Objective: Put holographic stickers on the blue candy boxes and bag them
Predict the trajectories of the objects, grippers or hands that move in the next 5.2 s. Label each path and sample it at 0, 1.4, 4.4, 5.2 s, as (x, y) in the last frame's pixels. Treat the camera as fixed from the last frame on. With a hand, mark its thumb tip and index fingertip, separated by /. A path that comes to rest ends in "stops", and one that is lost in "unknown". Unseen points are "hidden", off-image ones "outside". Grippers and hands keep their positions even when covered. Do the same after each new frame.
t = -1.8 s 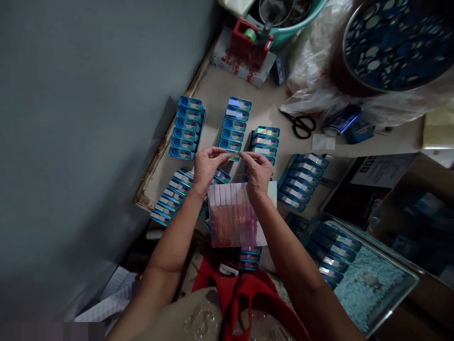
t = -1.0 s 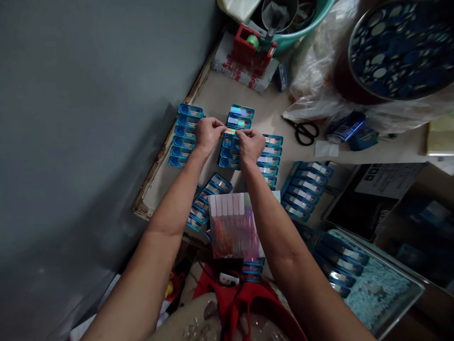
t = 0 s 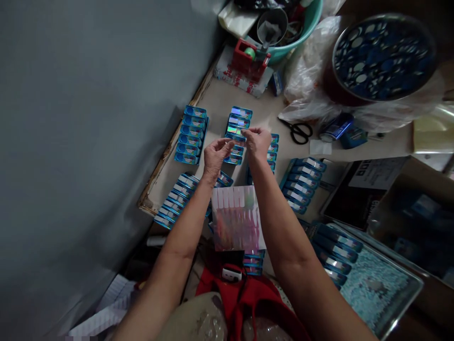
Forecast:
left hand: (232, 138)/(229, 141) (221, 147)/(220, 146) (221, 151)/(217, 155) (220, 154)/(218, 156)
right hand: (241, 126)/(244, 130) (252, 144)/(254, 139) unknown

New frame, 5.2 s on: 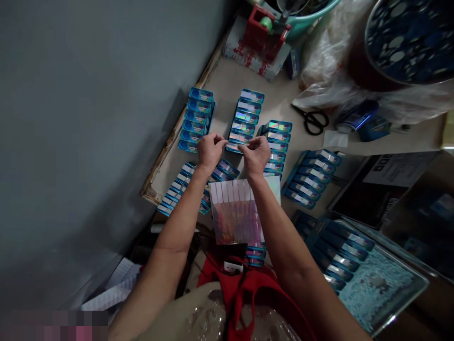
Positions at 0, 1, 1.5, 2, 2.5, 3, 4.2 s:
holographic sticker sheet: (240, 210) (240, 210) (240, 210) (240, 210) (247, 209) (251, 216) (233, 217)
pack of blue candy boxes: (196, 120) (196, 120) (190, 114) (247, 140) (242, 142) stops
left hand: (226, 142)/(225, 144) (177, 131)/(174, 134) (188, 114)/(197, 114) (248, 135)/(245, 129) (235, 194)/(234, 191) (259, 193)/(255, 191) (243, 204)/(245, 192)
right hand: (240, 146)/(249, 144) (214, 124)/(220, 124) (195, 113)/(207, 109) (246, 142)/(254, 124) (282, 182)/(293, 179) (287, 200)/(290, 187) (282, 198)/(280, 199)

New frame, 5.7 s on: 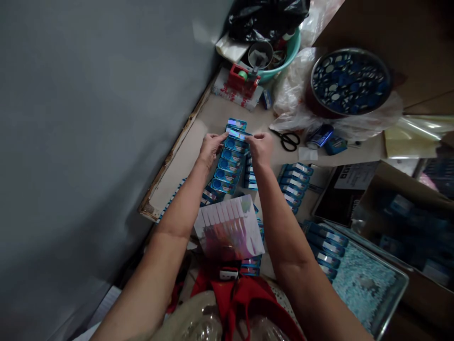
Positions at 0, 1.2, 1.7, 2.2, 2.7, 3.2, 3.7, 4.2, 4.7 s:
holographic sticker strip: hidden hidden hidden hidden hidden hidden hidden (259, 230) (250, 213)
holographic sticker strip: hidden hidden hidden hidden hidden hidden hidden (270, 258) (266, 238)
left hand: (231, 131)/(222, 136) (227, 140)/(219, 143) (228, 140)/(220, 146) (207, 168)/(201, 170) (240, 201)/(239, 197) (239, 203)/(240, 206) (238, 204)/(237, 206) (241, 204)/(242, 202) (242, 210)/(241, 209)
right hand: (246, 133)/(251, 138) (238, 140)/(248, 141) (240, 142)/(248, 144) (257, 170)/(261, 168) (254, 202)/(254, 201) (248, 212)/(242, 200) (256, 227)/(253, 227) (264, 232)/(266, 234) (257, 216)/(262, 218)

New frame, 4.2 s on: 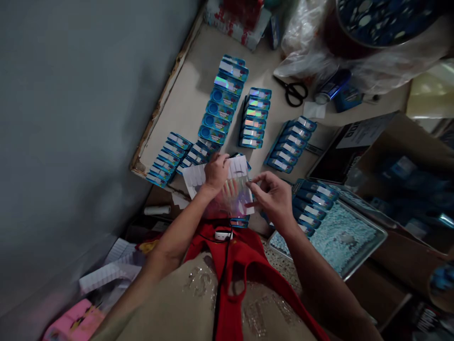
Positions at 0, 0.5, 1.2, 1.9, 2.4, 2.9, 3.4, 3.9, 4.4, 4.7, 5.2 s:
holographic sticker strip: (243, 181) (234, 162) (213, 99) (214, 98) (219, 98) stops
holographic sticker strip: (250, 205) (246, 184) (225, 124) (225, 121) (223, 115) (208, 111) (208, 110) (216, 110) stops
left hand: (228, 161)/(229, 159) (223, 156)/(225, 160) (205, 95)/(204, 94) (209, 93)/(201, 87) (218, 112)/(216, 120) (201, 105)/(195, 110) (207, 106)/(198, 113) (184, 125)/(175, 124) (196, 185)/(182, 181) (194, 190)/(182, 187) (211, 190)/(205, 179)
right hand: (246, 181)/(249, 184) (239, 161)/(245, 167) (221, 96)/(224, 107) (223, 98)/(236, 96) (221, 78)/(236, 92) (220, 109)/(233, 109) (222, 110)/(231, 106) (245, 131)/(250, 128) (242, 179)/(249, 173) (244, 187)/(246, 179) (253, 189)/(252, 178)

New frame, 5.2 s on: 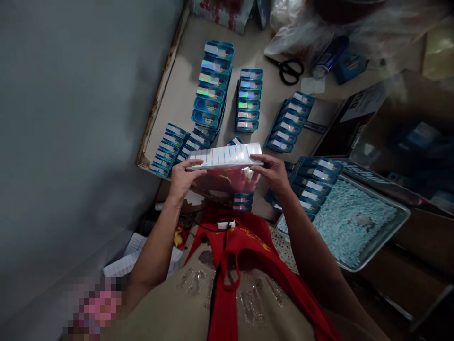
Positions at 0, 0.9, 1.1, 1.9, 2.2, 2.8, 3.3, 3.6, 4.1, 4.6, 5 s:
holographic sticker sheet: (226, 170) (243, 161) (243, 159) (248, 178) (242, 173) (248, 167) (246, 167) (245, 171) (243, 165) (239, 162) (239, 162)
holographic sticker strip: hidden hidden hidden hidden hidden hidden hidden hidden (216, 167) (206, 139) (201, 120)
left hand: (207, 172)/(203, 163) (241, 154)/(239, 150) (249, 145)/(246, 148) (223, 153)/(222, 153) (218, 156)/(221, 151) (221, 155)/(219, 148) (218, 155)/(214, 149) (216, 157)/(213, 150) (214, 151)/(211, 147) (188, 130)/(200, 140) (190, 113)/(188, 120)
right hand: (249, 168)/(249, 159) (263, 141)/(260, 147) (262, 140)/(261, 146) (245, 154)/(250, 161) (238, 158)/(241, 159) (228, 149)/(229, 150) (220, 160)/(216, 153) (221, 166)/(217, 161) (219, 171)/(222, 176) (211, 136)/(219, 143) (208, 114)/(213, 123)

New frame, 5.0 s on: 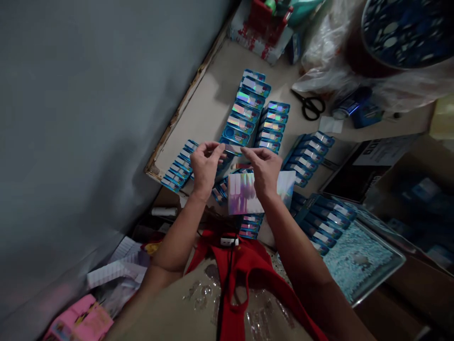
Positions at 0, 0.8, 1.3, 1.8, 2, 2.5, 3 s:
holographic sticker strip: (233, 149) (229, 132) (232, 134) stops
holographic sticker strip: hidden (236, 151) (242, 152) (240, 157) (231, 154) (227, 154) (225, 143)
left hand: (226, 142)/(220, 147) (222, 126)/(218, 128) (224, 129)/(213, 126) (235, 153)/(229, 157) (229, 150)/(222, 156) (221, 147)/(216, 152) (220, 137)/(215, 141)
right hand: (244, 147)/(245, 154) (239, 132)/(239, 139) (241, 134)/(254, 141) (244, 131)/(253, 146) (240, 146)/(249, 147) (236, 157)/(246, 153) (233, 141)/(245, 139)

